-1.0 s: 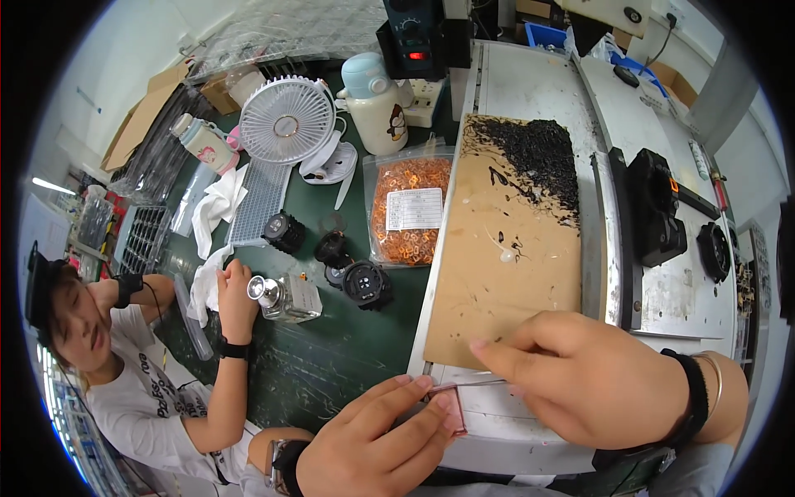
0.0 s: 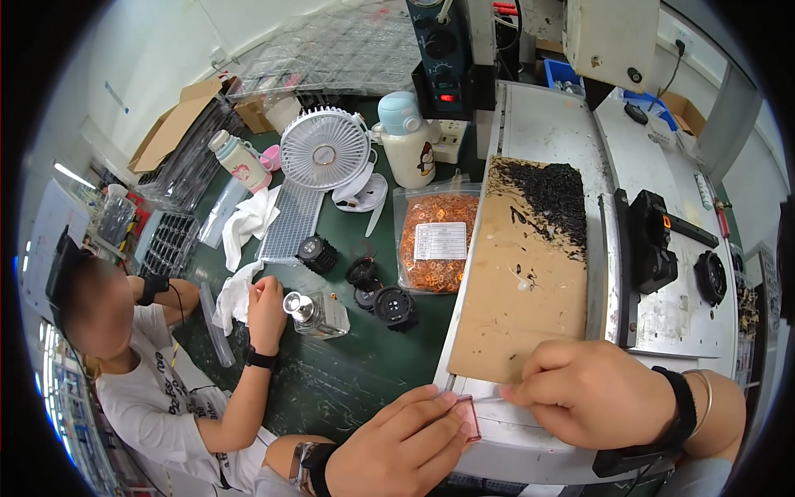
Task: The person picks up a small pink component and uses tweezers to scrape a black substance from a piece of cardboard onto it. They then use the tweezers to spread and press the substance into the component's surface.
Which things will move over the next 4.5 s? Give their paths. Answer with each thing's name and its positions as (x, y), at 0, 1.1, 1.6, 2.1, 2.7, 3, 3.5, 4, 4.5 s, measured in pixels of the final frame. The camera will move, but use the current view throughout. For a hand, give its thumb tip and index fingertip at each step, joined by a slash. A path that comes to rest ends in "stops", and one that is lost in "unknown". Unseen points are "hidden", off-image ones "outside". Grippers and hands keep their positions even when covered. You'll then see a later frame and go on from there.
metal tweezers: (499, 396) (501, 398) (501, 398) (504, 396) (522, 396) stops
small pink square component: (465, 420) (463, 420) (463, 419) (468, 418) (477, 418) (478, 414) (482, 414) (482, 417) (479, 411)
right hand: (535, 407)/(511, 402) (537, 403)/(511, 401) (535, 400)/(511, 397) (534, 402)/(513, 400) (539, 400)/(531, 391) stops

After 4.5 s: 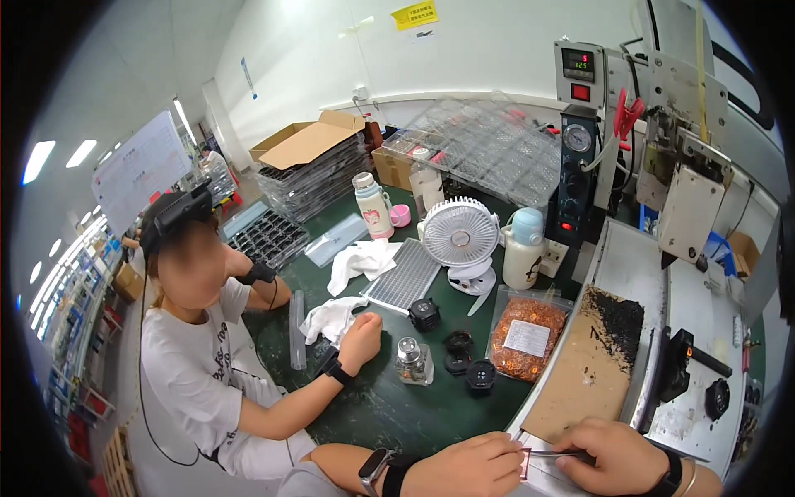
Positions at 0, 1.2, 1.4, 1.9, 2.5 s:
right hand: (567, 463)/(566, 451) (558, 466)/(551, 450) (558, 465)/(550, 449) (556, 466)/(547, 451) (551, 467)/(544, 449)

